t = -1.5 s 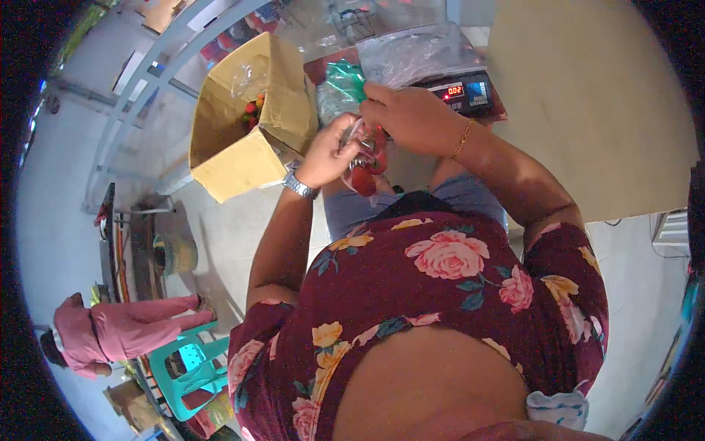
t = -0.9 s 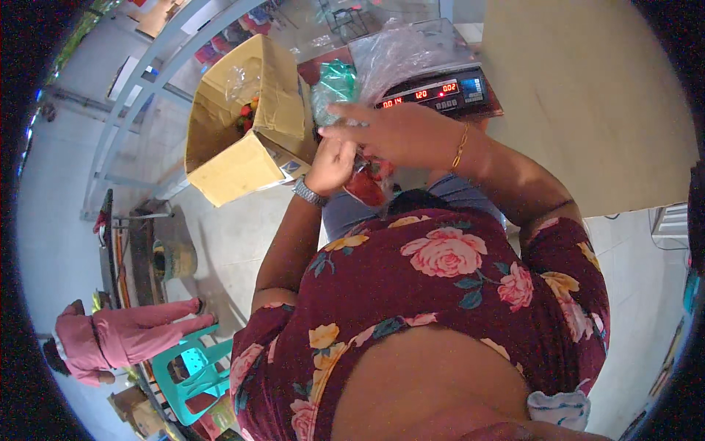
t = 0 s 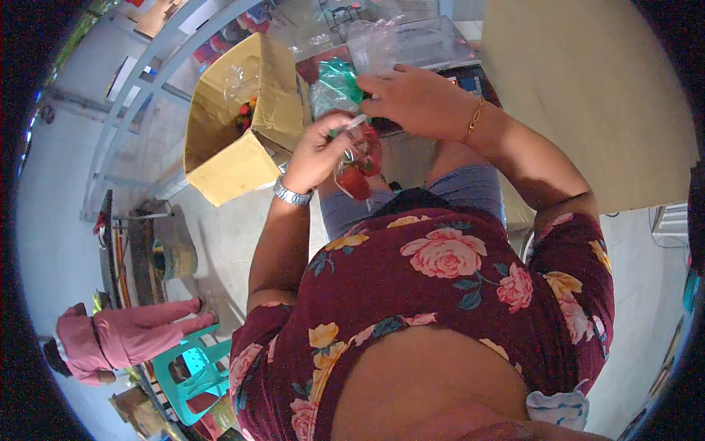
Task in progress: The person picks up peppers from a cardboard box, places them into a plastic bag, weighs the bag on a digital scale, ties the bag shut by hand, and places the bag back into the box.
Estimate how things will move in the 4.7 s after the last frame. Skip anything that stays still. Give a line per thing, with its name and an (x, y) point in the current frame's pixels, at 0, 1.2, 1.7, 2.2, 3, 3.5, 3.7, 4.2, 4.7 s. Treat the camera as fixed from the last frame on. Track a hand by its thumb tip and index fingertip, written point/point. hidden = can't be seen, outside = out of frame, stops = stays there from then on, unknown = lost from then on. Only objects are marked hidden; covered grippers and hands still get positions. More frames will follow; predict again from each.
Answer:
clear plastic bag of peppers: (359, 161) (396, 141) (335, 118) (370, 117) (369, 140) (342, 131) (378, 157) (351, 106) (385, 165)
left hand: (351, 134)/(361, 125) (367, 92)/(380, 86) (319, 101)/(323, 96) (326, 78)/(332, 69) (333, 104)/(335, 92) (320, 123)/(322, 118) (345, 144)/(348, 134) (333, 97)/(338, 96) (355, 145)/(362, 134)
right hand: (386, 112)/(375, 106) (384, 101)/(377, 96) (365, 109)/(367, 110) (362, 108)/(340, 106) (360, 112)/(346, 118) (362, 114)/(365, 112) (375, 100)/(366, 99) (364, 116)/(356, 130) (379, 125)/(371, 127)

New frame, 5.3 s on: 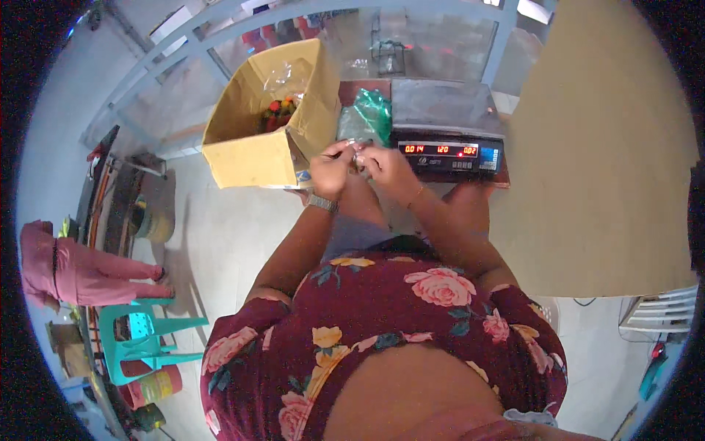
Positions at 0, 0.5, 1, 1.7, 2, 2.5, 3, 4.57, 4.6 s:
clear plastic bag of peppers: (359, 165) (354, 200) (341, 210) (344, 208) (344, 208) (345, 209) (343, 212) (343, 204) (343, 203)
left hand: (351, 147)/(351, 143) (347, 190)/(343, 182) (328, 185)/(338, 177) (333, 187)/(319, 179) (332, 186)/(312, 177) (336, 182)/(318, 181) (337, 181)/(322, 175) (322, 169)/(311, 177) (321, 168)/(310, 175)
right hand: (362, 159)/(358, 158) (350, 176)/(354, 176) (341, 186)/(340, 177) (342, 185)/(341, 178) (342, 185)/(341, 181) (344, 182)/(344, 178) (342, 184)/(342, 177) (333, 183)/(335, 180) (333, 183)/(335, 181)

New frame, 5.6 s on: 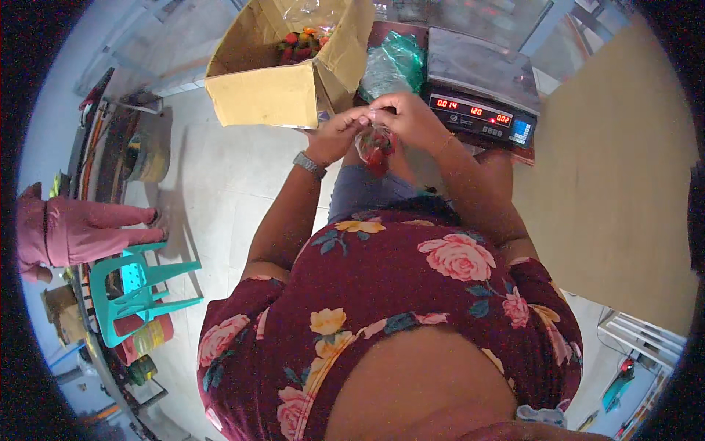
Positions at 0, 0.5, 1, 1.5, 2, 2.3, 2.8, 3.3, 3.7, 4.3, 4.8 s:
clear plastic bag of peppers: (376, 149) (393, 150) (424, 156) (485, 184) hidden hidden hidden hidden hidden hidden hidden
left hand: (369, 121)/(378, 113) (384, 122)/(390, 119) (416, 128)/(418, 125) (442, 140)/(440, 103) (379, 154)/(385, 149) (368, 141)/(372, 127) (277, 26)/(280, 23) (313, 38)/(308, 36) (323, 68)/(319, 67) (325, 67)/(319, 67) (311, 60)/(304, 62)
right hand: (373, 115)/(372, 113) (392, 100)/(392, 104) (421, 116)/(421, 114) (521, 181)/(510, 167) (543, 302)/(536, 299) (529, 290)/(526, 285) (512, 254)/(513, 249) (484, 174)/(483, 167) (481, 169)/(483, 167) stops

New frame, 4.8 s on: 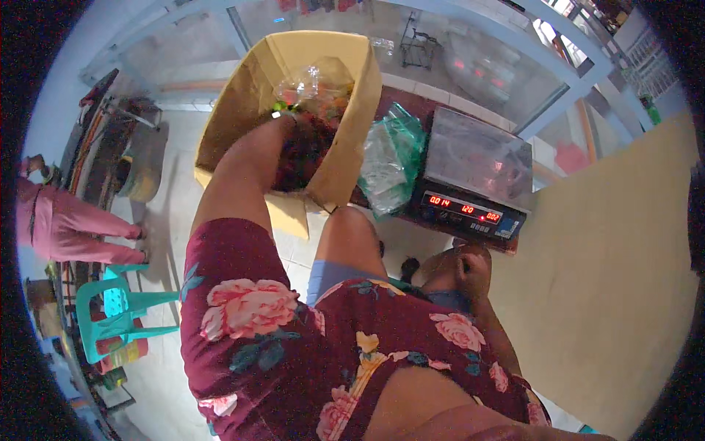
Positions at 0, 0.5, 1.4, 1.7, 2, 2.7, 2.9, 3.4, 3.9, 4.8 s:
green-yellow pepper: hidden (275, 88) (408, 105) (452, 155) (446, 158) (454, 162) stops
yellow-orange pepper: hidden (259, 92) (470, 134) (474, 159) (463, 159) stops
left hand: (310, 127)/(302, 126) (259, 83)/(285, 82) (419, 117)/(415, 106) (455, 158)/(443, 152) (439, 167)/(436, 155) (277, 70)/(277, 68) (274, 108)/(270, 108) (326, 125)/(320, 121) (319, 127)/(310, 123) (320, 75)/(308, 90)
right hand: (461, 261)/(464, 257) (454, 251)/(457, 247) (467, 147)/(477, 149) (467, 169)/(479, 167) (458, 175)/(471, 166) (476, 221)/(479, 210) (458, 258)/(456, 247) (454, 256)/(451, 248) (454, 256)/(453, 251) (446, 236)/(447, 231)

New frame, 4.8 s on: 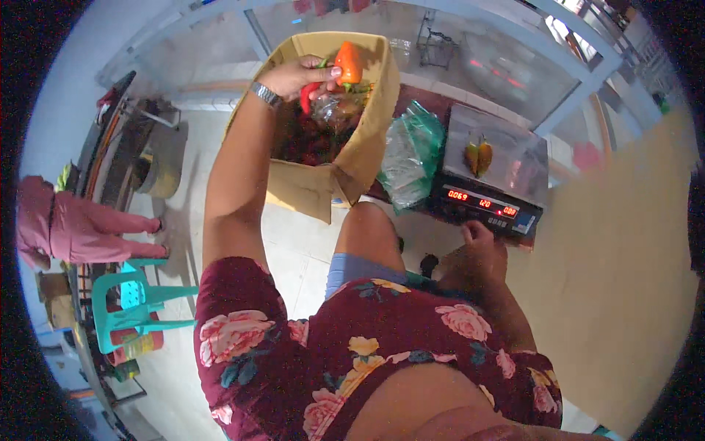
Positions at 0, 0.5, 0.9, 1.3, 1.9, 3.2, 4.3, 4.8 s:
orange pepper: (348, 64) (461, 94) (409, 92) (327, 85) (322, 92) (479, 140) (492, 166) (498, 167)
red pepper: (307, 96) (426, 123) (374, 118) (297, 114) (282, 143) (423, 150) (460, 159) (460, 159)
left hand: (341, 72)/(329, 87) (451, 82)/(459, 113) (400, 72)/(409, 91) (317, 72)/(329, 84) (322, 104)/(308, 121) (437, 123)/(439, 118) (462, 128)/(442, 118) (301, 74)/(294, 67)
right hand: (463, 230)/(465, 226) (489, 124)/(483, 110) (428, 107)/(426, 86) (348, 93)/(342, 82) (373, 136)/(367, 120) (484, 144)/(484, 129) (493, 166)/(503, 163) (494, 224)/(497, 216)

